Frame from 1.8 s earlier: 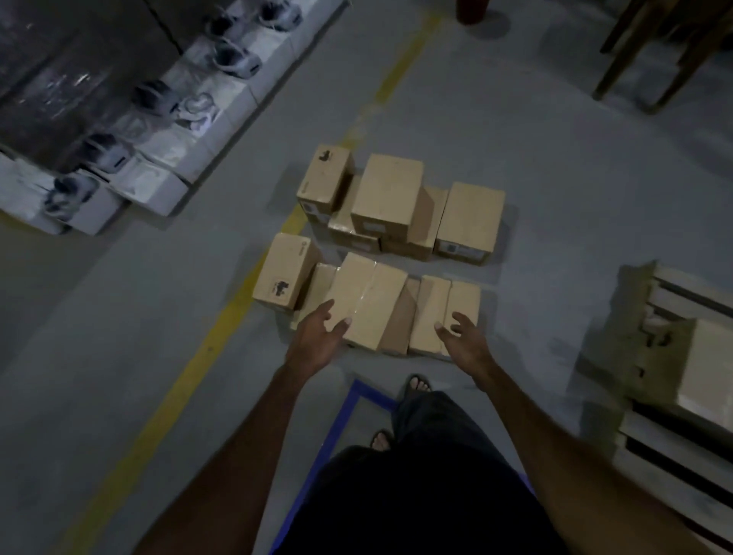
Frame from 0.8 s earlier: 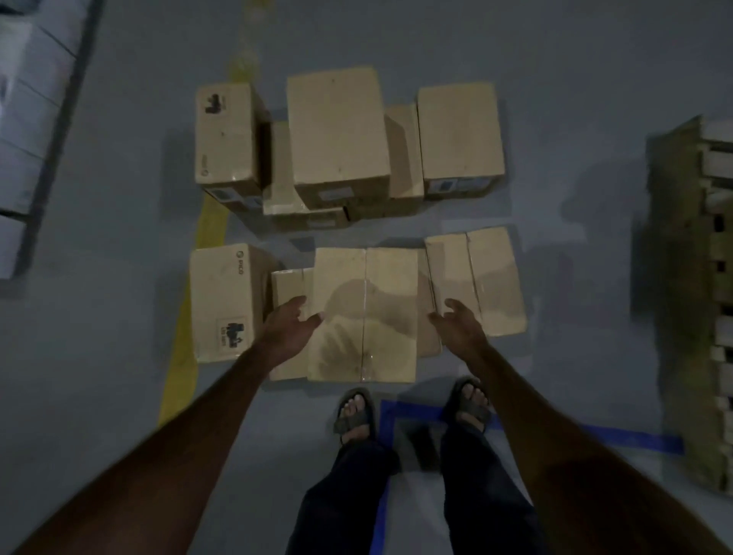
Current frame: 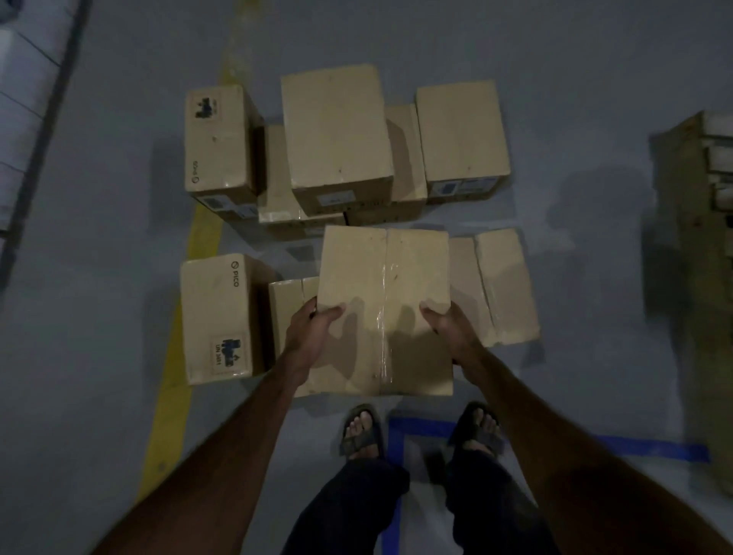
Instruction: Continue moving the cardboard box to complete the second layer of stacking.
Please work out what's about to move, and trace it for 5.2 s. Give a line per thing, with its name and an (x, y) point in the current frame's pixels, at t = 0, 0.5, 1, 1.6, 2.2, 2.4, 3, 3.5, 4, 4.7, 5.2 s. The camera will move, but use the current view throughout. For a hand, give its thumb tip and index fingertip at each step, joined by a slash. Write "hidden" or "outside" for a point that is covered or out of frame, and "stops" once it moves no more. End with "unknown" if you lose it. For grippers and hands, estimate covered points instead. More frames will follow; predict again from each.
brown cardboard box with clear tape: (384, 311) (508, 285) hidden hidden hidden hidden hidden hidden hidden hidden outside
left hand: (342, 305)/(342, 299) (330, 218)/(351, 204) unknown
right hand: (419, 304)/(420, 303) outside/(707, 243) unknown

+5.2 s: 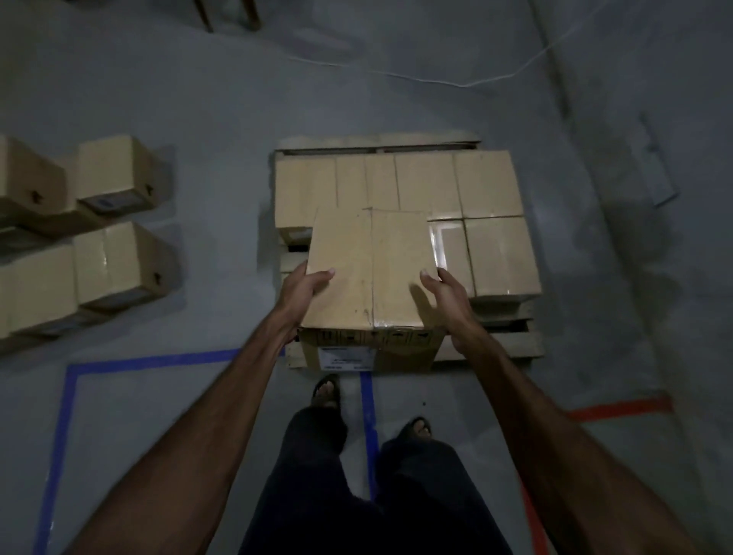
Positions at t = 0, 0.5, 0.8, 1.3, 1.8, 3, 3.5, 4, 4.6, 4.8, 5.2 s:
brown cardboard box with clear tape: (372, 286) (355, 278) (359, 273) (362, 282) (362, 285) (372, 277) (373, 274) stops
left hand: (335, 272)/(330, 263) (328, 275)/(322, 270) (336, 273)/(331, 266) (342, 282)/(333, 279) (347, 277)/(331, 270) (360, 276)/(336, 260) (362, 272)/(338, 256) (380, 236)/(368, 217) stops
right hand: (422, 268)/(432, 266) (387, 270)/(395, 268) (382, 268)/(393, 265) (378, 282)/(390, 278) (377, 278)/(393, 270) (374, 306)/(382, 282) (375, 304)/(383, 281) (373, 305)/(372, 274) stops

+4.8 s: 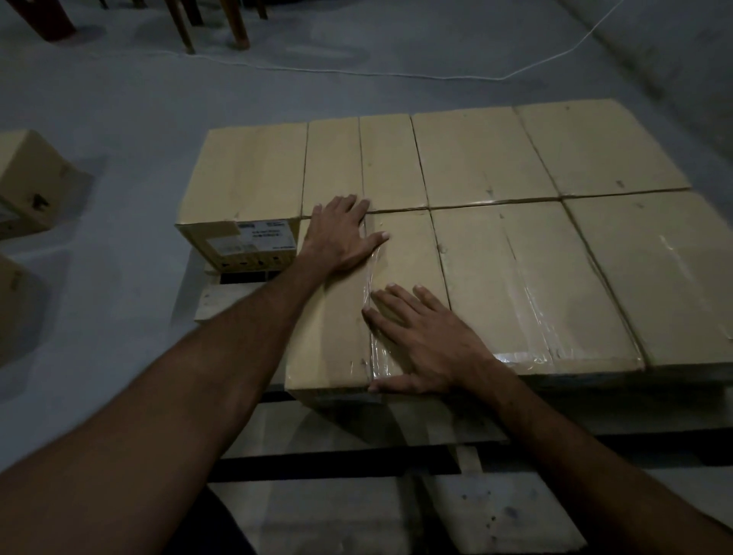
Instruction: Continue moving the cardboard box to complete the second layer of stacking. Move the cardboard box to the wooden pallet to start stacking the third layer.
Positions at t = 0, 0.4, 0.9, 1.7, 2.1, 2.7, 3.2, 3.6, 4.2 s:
brown cardboard box with clear tape: (371, 304) (371, 303) (372, 301) (355, 259) (355, 259) (355, 259) (355, 259) (355, 259) hidden

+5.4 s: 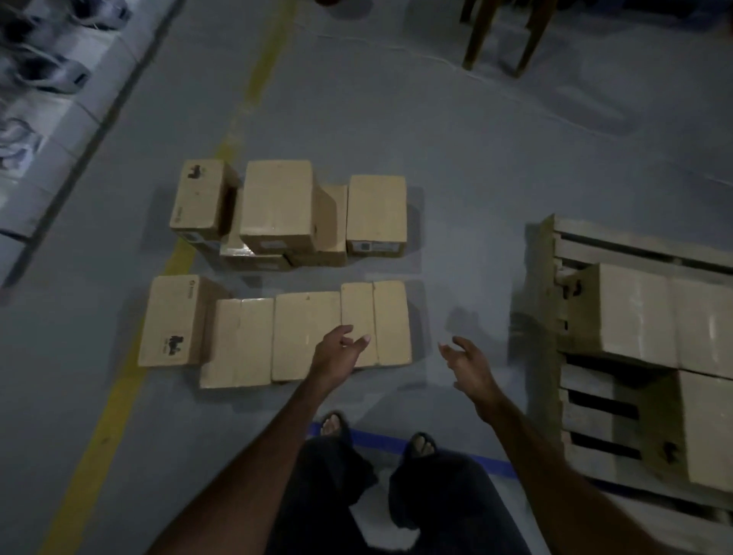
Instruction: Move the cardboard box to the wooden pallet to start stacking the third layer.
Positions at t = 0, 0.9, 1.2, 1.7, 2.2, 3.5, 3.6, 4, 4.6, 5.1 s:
brown cardboard box with center seam: (376, 324) (377, 326) (383, 322) (389, 319) (394, 312) (554, 367) (565, 371) (591, 413) outside outside
left hand: (368, 334)/(353, 327) (360, 291)/(342, 294) (379, 291)/(355, 279) (381, 304)/(366, 293) (388, 300)/(367, 286) (534, 324)/(521, 290) (546, 326)/(536, 290) (593, 367)/(587, 326) outside outside
right hand: (439, 343)/(453, 338) (395, 298)/(402, 297) (409, 303)/(414, 300) (413, 315)/(418, 311) (420, 309)/(425, 306) (658, 368)/(631, 362) (671, 375)/(643, 371) (717, 461)/(688, 448) outside outside

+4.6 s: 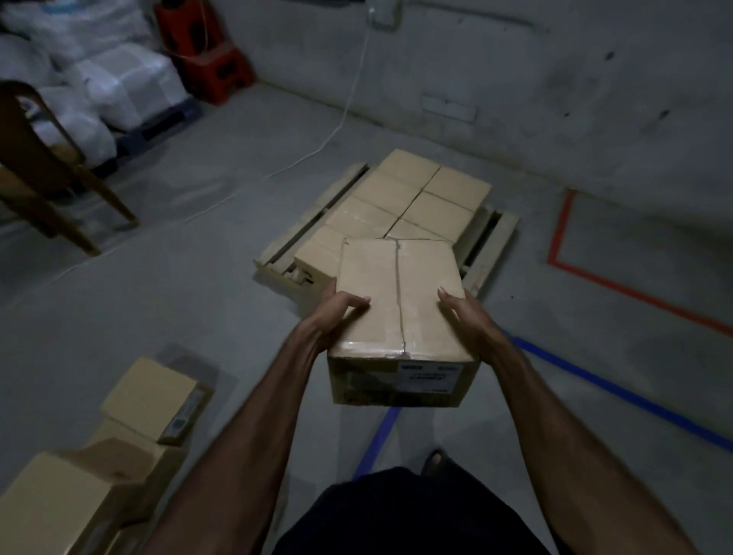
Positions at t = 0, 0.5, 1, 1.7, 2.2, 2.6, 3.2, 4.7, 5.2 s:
brown cardboard box with center seam: (401, 318) (489, 299) (494, 243) (448, 209) (447, 226) (424, 258) (402, 284) stops
left hand: (370, 303)/(358, 283) (460, 284)/(442, 271) (466, 236)/(452, 228) (429, 213)/(408, 214) (427, 243)/(408, 246) (411, 271)/(390, 278) (396, 293)/(378, 298) (390, 295)/(375, 300) (390, 295)/(375, 300)
right hand: (436, 292)/(436, 292) (522, 276)/(517, 281) (519, 225)/(515, 232) (459, 194)/(453, 195) (442, 203)/(441, 218) (424, 241)/(425, 247) (404, 269)/(404, 264) (414, 274)/(406, 261) (431, 289)/(410, 265)

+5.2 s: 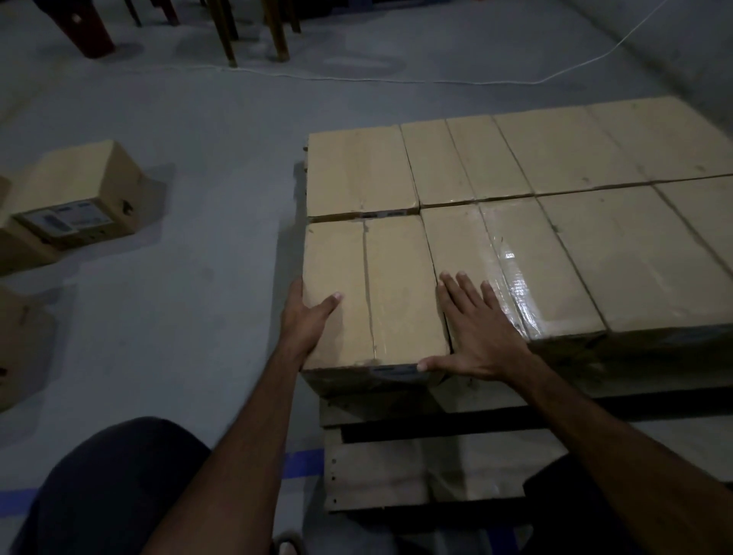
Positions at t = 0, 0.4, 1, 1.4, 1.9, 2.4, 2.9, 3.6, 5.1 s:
left hand: (338, 292)/(311, 278) (340, 291)/(313, 277) (357, 264)/(319, 222) (383, 241)/(365, 200) (384, 238)/(365, 203) (373, 242)/(355, 218) (361, 263)/(345, 240) (80, 271)/(88, 270) unknown
right hand: (419, 363)/(441, 280) (419, 359)/(441, 283) (420, 352)/(436, 283) (419, 351)/(431, 286) (420, 345)/(432, 286) (427, 306)/(440, 277) (419, 272)/(431, 255) (334, 180)/(388, 203) unknown

